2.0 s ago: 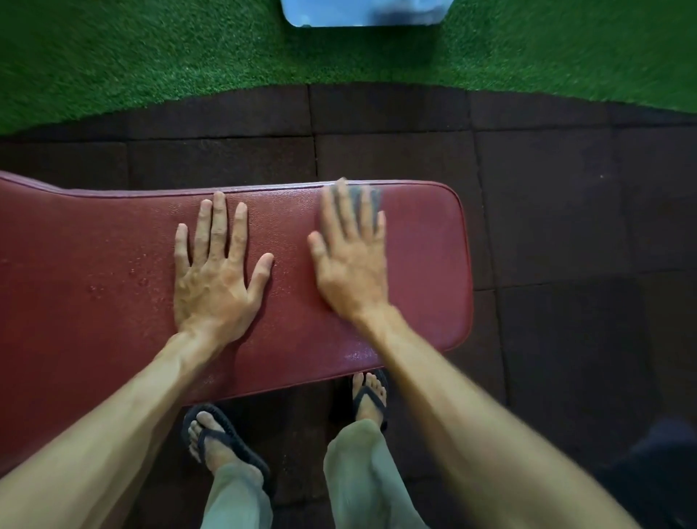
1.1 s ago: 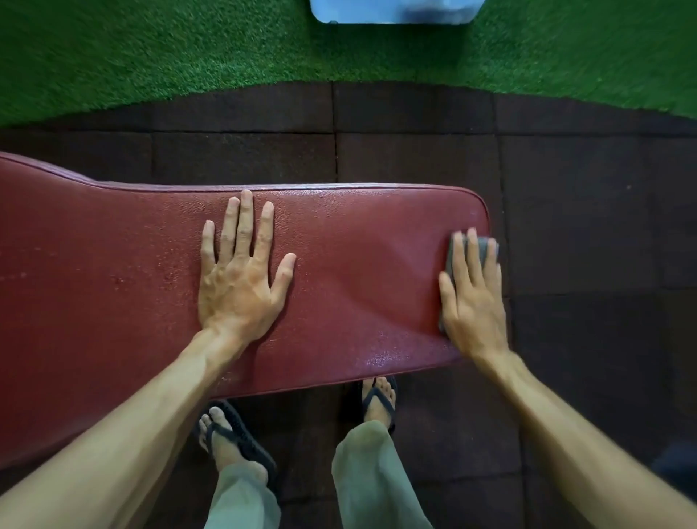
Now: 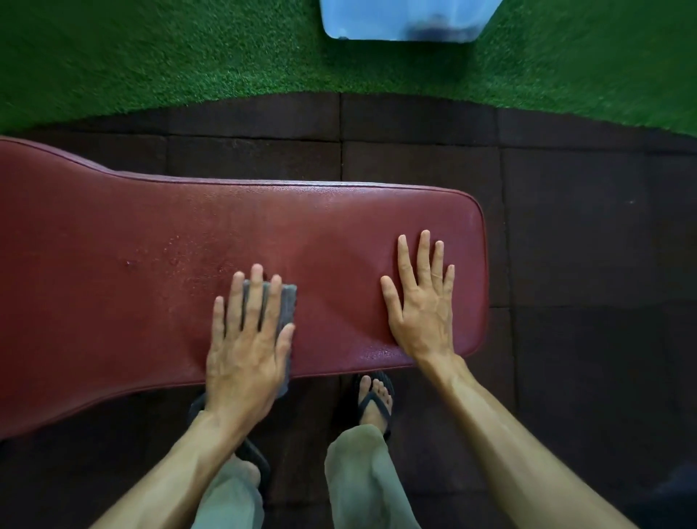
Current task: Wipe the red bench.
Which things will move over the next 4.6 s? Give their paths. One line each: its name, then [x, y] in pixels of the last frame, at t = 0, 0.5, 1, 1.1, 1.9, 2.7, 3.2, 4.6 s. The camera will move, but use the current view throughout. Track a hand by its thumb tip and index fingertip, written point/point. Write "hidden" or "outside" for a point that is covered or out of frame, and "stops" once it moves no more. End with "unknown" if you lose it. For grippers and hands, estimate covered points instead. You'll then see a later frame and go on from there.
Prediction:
folded gray rag: [265, 333] [198, 251] [158, 231] [129, 284] [169, 316] [85, 230] [35, 276] outside
left hand: [285, 325]/[264, 278] [214, 231]/[189, 187] [178, 213]/[156, 167] [157, 268]/[126, 219] [206, 316]/[191, 267] [114, 212]/[106, 164] [69, 257]/[63, 207] outside
right hand: [388, 278]/[406, 239] [362, 272]/[383, 232] [326, 270]/[340, 227] [309, 268]/[321, 226] [280, 265]/[293, 225] [224, 282]/[245, 239] [140, 282]/[164, 238] outside/[0, 214]

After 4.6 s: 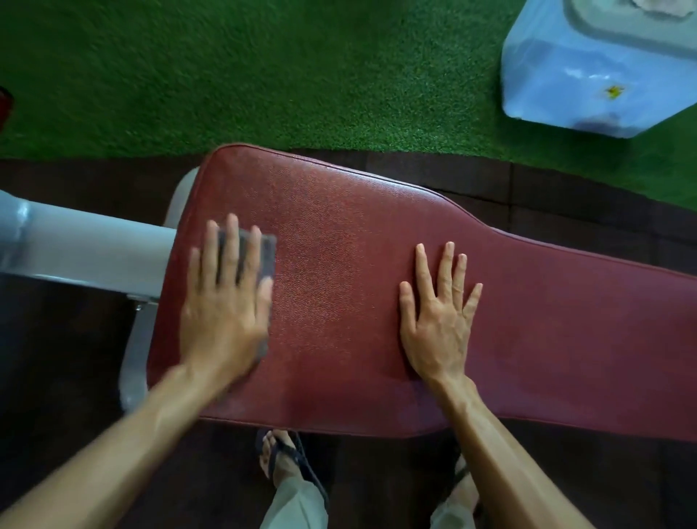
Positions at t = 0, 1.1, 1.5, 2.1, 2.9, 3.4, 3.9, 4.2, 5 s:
folded gray rag: [243, 289] [393, 265] [525, 334] [569, 325] [574, 296] [662, 363] outside [691, 324] [678, 357]
left hand: [265, 282]/[247, 232] [407, 254]/[392, 209] [539, 338]/[536, 295] [577, 327]/[572, 284] [573, 288]/[560, 249] [642, 339]/[636, 296] [586, 323]/[576, 283] stops
right hand: [407, 286]/[425, 249] [534, 340]/[552, 305] [555, 358]/[568, 321] [594, 352]/[603, 315] [654, 365]/[669, 331] [695, 370]/outside [674, 382]/[692, 352] [653, 306]/[688, 284] [634, 357]/[659, 319]

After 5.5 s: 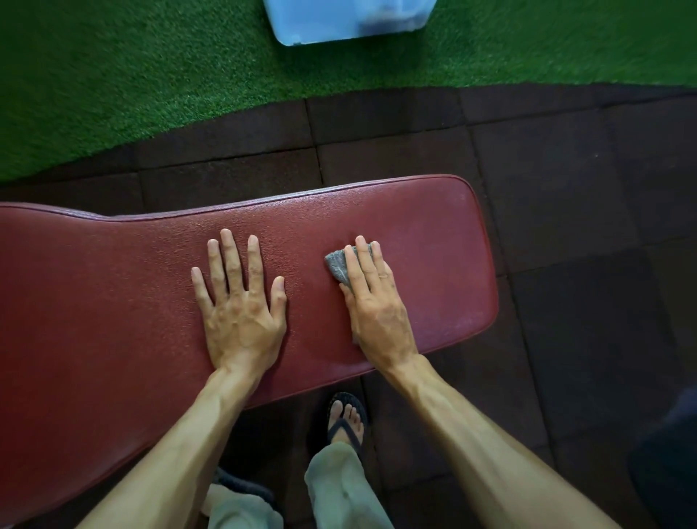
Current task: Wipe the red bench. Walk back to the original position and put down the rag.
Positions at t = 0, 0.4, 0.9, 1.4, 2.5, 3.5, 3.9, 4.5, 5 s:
folded gray rag: [353, 287] [389, 403] outside outside outside outside outside outside outside
left hand: [275, 282]/[245, 241] [304, 419]/[296, 382] outside outside outside outside outside outside outside
right hand: [346, 285]/[353, 251] [384, 386]/[391, 345] outside outside outside outside outside outside outside

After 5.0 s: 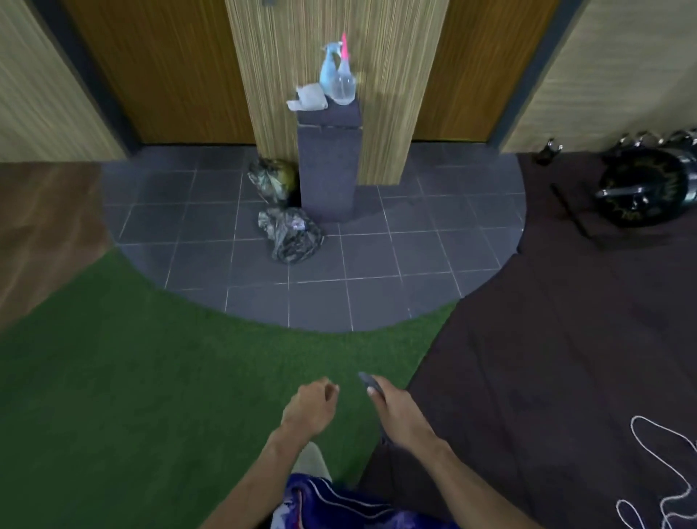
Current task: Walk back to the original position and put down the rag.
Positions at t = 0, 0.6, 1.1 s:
folded gray rag: [376, 397] [360, 193] [350, 117]
left hand: [336, 387]/[332, 401] [329, 180]/[329, 191] [323, 114]/[322, 121]
right hand: [370, 388]/[365, 377] [355, 181]/[352, 183] [346, 111]/[342, 111]

